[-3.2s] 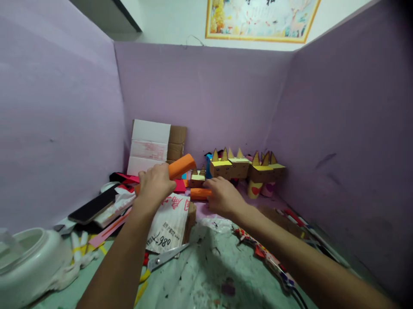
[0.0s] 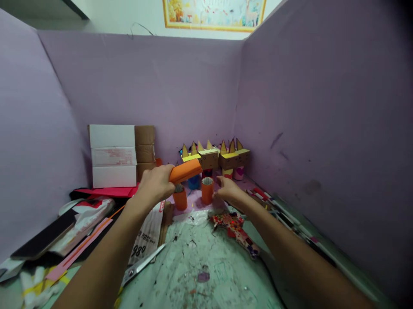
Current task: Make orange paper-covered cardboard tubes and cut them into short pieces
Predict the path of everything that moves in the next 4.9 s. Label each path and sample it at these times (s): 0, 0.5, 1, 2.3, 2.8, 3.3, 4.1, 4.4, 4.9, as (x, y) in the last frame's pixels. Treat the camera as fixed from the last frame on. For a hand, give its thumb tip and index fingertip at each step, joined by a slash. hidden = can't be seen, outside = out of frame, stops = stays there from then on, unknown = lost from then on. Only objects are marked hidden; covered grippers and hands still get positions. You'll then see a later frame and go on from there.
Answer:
long orange paper-covered cardboard tube: (173, 176) (192, 176) (194, 179) (190, 183) (190, 183) (190, 183) (189, 181) (189, 183) (195, 249)
left hand: (172, 184)/(176, 176) (188, 183)/(190, 172) (187, 184)/(188, 165) unknown
right hand: (211, 186)/(212, 178) (222, 188)/(223, 173) (221, 189)/(222, 174) (194, 248)/(192, 265) (191, 252)/(190, 272) (205, 247)/(198, 268) (211, 172)/(210, 174) (214, 186)/(215, 181) (228, 257)/(222, 242)

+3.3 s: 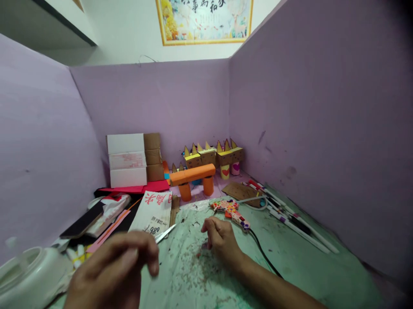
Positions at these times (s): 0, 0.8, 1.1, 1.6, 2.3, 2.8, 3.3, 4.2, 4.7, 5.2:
long orange paper-covered cardboard tube: (192, 174) (191, 175) (191, 174) (198, 218) (200, 226) (200, 227) (199, 227) (199, 225) (202, 225) (198, 225)
left hand: (134, 241)/(144, 235) (173, 175)/(172, 175) (168, 186)/(169, 183) (167, 227)/(169, 220) (178, 237)/(180, 237) (180, 238)/(180, 239) (175, 225)/(181, 228) (173, 223)/(173, 226) (175, 224)/(170, 229) (171, 223)/(168, 227)
right hand: (205, 218)/(201, 235) (209, 167)/(209, 169) (210, 175)/(212, 172) (222, 223)/(219, 217) (224, 224)/(219, 227) (222, 226)/(219, 229) (223, 223)/(218, 229) (221, 230)/(223, 244) (219, 231)/(223, 238) (217, 234)/(218, 234)

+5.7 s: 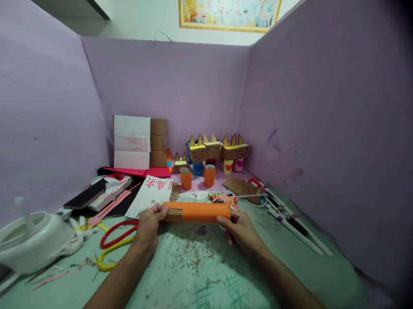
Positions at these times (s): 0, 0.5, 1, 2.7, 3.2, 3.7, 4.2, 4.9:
long orange paper-covered cardboard tube: (196, 212) (197, 211) (198, 214) (197, 213) (197, 214) (196, 211) (206, 207) (201, 208)
left hand: (172, 207)/(167, 211) (173, 208)/(170, 210) (175, 208)/(174, 212) (172, 204)/(170, 213) (174, 207)/(174, 211) (172, 203)/(172, 209) (188, 218)/(186, 205) (182, 213)/(179, 207)
right hand: (215, 217)/(214, 219) (218, 213)/(216, 215) (217, 215)/(216, 214) (220, 210)/(218, 214) (220, 209)/(219, 213) (217, 217)/(217, 216) (229, 205)/(228, 209) (224, 210)/(223, 213)

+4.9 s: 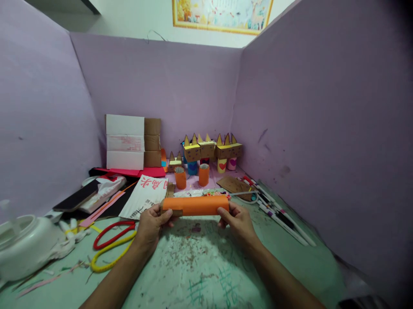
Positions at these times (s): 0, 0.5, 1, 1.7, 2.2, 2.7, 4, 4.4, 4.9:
left hand: (177, 211)/(173, 206) (172, 203)/(172, 213) (169, 203)/(168, 207) (169, 209)/(167, 210) (171, 210)/(170, 213) (172, 208)/(171, 210) (175, 210)/(172, 213) (180, 216)/(178, 215) (178, 212)/(175, 213)

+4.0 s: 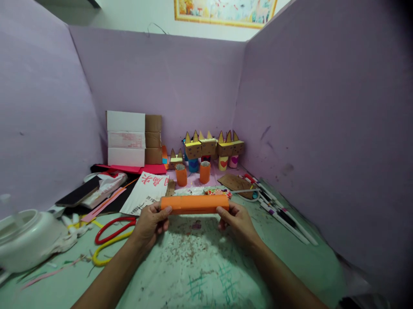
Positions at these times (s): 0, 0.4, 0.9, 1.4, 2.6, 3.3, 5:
long orange paper-covered cardboard tube: (194, 204) (198, 206) (198, 203) (200, 205) (197, 210) (191, 210) (138, 181)
left hand: (175, 207)/(172, 210) (180, 212)/(179, 211) (178, 208)/(176, 209) (174, 206)/(168, 214) (168, 204)/(165, 210) (170, 204)/(167, 198) (129, 178)/(120, 174)
right hand: (215, 207)/(216, 210) (217, 207)/(219, 210) (216, 203)/(218, 205) (220, 204)/(222, 205) (209, 218)/(211, 205) (205, 220)/(208, 206) (204, 172)/(204, 171)

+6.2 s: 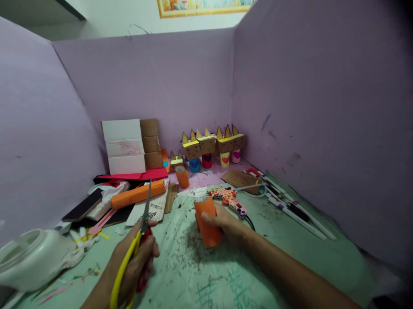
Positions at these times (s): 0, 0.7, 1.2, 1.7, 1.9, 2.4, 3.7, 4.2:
short orange tube: (208, 221) (201, 209) (197, 208) (193, 211) (192, 212) (187, 211) (199, 216) (219, 190)
scissors with red and yellow handles: (141, 235) (172, 215) (159, 213) (159, 211) (160, 211) (155, 210) (170, 213) (184, 219)
left hand: (157, 232)/(153, 224) (184, 208)/(182, 213) (176, 206)/(167, 206) (179, 212)/(166, 205) (178, 213)/(166, 206) (171, 212)/(160, 204) (181, 216)/(172, 207) (176, 227)/(181, 210)
right hand: (202, 215)/(199, 212) (205, 198)/(199, 202) (204, 211)/(202, 198) (197, 219)/(199, 202) (196, 222)/(198, 205) (205, 202)/(212, 200) (196, 218)/(193, 218) (225, 192)/(223, 190)

